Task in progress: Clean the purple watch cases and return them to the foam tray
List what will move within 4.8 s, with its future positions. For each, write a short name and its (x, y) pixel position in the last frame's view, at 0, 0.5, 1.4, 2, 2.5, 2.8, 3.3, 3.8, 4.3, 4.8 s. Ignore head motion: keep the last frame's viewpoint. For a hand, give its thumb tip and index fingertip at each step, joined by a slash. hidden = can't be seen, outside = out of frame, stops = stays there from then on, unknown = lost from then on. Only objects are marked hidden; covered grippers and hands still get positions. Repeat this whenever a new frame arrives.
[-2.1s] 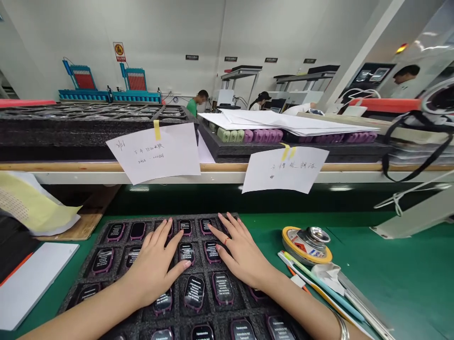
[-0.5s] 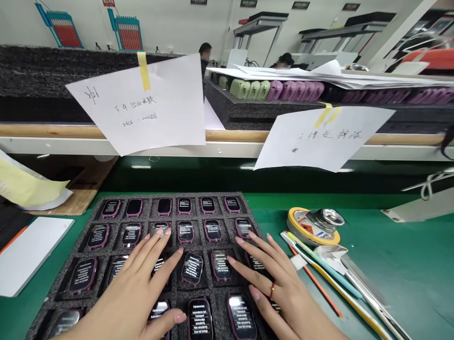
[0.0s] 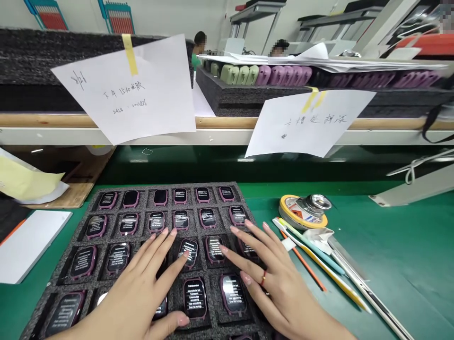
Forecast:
left hand: (180, 306)/(191, 254) (171, 301)/(183, 253) unknown
right hand: (246, 269)/(221, 247) (252, 239)/(242, 216) (271, 283)/(255, 248) (286, 292)/(271, 248) (251, 333)/(233, 276) outside/(230, 288) outside/(244, 330) outside outside/(290, 334) outside/(283, 292)

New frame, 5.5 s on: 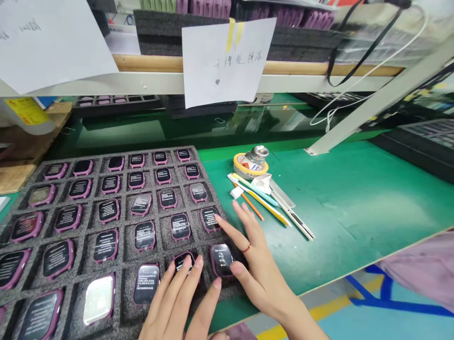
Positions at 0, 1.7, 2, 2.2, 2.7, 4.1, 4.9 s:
right hand: (230, 265)/(219, 220) (229, 248)/(221, 217) (201, 266)/(193, 233) outside/(98, 317) outside/(90, 310) (84, 326)/(88, 262) (83, 329)/(67, 280)

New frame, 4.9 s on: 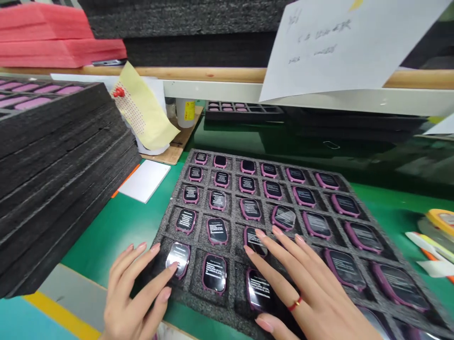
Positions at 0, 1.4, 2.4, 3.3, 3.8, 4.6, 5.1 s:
left hand: (156, 278)/(174, 268) (185, 237)/(182, 202) (197, 192)/(192, 170) (203, 170)/(196, 155) (203, 163)/(193, 148) (250, 204)/(250, 177) (243, 224)/(251, 182)
right hand: (259, 305)/(247, 251) (237, 229)/(231, 198) (220, 198)/(220, 176) (252, 183)/(253, 162) (263, 184)/(270, 161) (287, 217)/(278, 187) (274, 238)/(256, 201)

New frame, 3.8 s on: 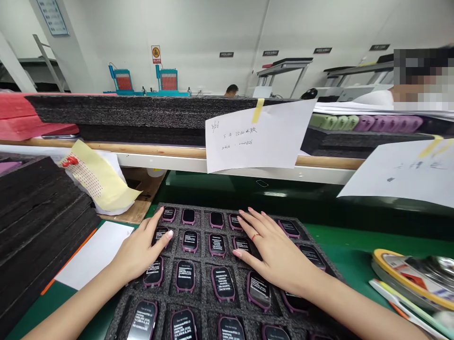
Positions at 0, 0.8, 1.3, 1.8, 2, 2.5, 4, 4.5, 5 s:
orange cleaning stick: outside outside outside outside outside hidden outside (368, 233) (344, 228)
purple watch case: (289, 228) (289, 228) (289, 228) (289, 228) (289, 228) (289, 228) (289, 228) (289, 237) (284, 241)
left hand: (170, 228)/(161, 207) (221, 284)/(219, 243) (216, 321)/(218, 254) (226, 296)/(221, 244) (221, 294)/(219, 242) outside/(224, 290) (210, 304)/(221, 266) (316, 270)/(316, 256) (305, 255)/(305, 245)
right hand: (233, 249)/(236, 218) (262, 299)/(247, 254) outside/(227, 281) outside/(256, 289) outside/(275, 287) (365, 310)/(336, 270) outside (327, 217)/(313, 215) (316, 213)/(305, 210)

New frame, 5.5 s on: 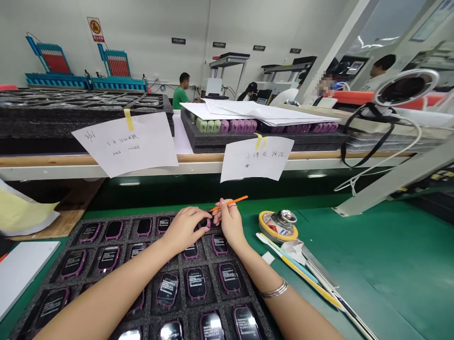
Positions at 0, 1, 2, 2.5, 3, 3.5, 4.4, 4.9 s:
orange cleaning stick: (229, 204) (225, 204) (204, 208) (202, 210) (202, 212) (178, 210) (175, 216) (175, 219)
purple watch case: (164, 224) (164, 224) hidden hidden hidden (154, 233) (159, 230) (162, 228)
left hand: (206, 227)/(211, 219) (208, 229)/(199, 223) (186, 230)/(188, 220) (187, 231)/(184, 214) (175, 234)/(172, 227) (162, 238)/(165, 230) (171, 251)/(169, 250) (161, 266)/(165, 253)
right hand: (217, 198)/(213, 201) (210, 203)/(209, 203) (194, 207)/(191, 208) (193, 209)/(190, 210) (192, 209)/(190, 209) (170, 208)/(169, 208) (168, 215)/(167, 215) (167, 216)/(166, 217)

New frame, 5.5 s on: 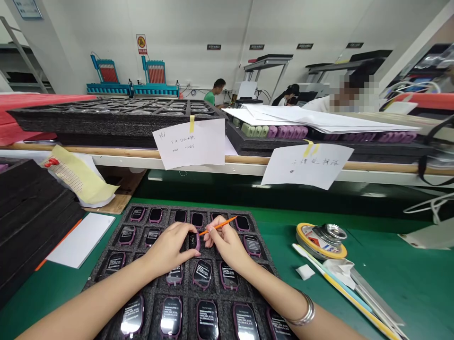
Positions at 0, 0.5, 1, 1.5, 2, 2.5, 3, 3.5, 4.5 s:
orange cleaning stick: (219, 226) (226, 224) (257, 229) (249, 229) (248, 231) (275, 229) (280, 228) (276, 232) (274, 232)
left hand: (197, 252)/(197, 234) (200, 251)/(203, 236) (228, 254)/(230, 245) (225, 254)/(226, 237) (225, 254)/(226, 234) (231, 249)/(236, 236) (262, 261)/(260, 245) (251, 256)/(253, 245) (244, 259)/(238, 253)
right hand: (206, 224)/(209, 230) (216, 221)/(217, 227) (244, 224)/(241, 229) (237, 226)/(237, 234) (235, 228)/(236, 237) (264, 221)/(258, 226) (272, 220)/(264, 222) (266, 224)/(259, 230) (258, 225)/(252, 230)

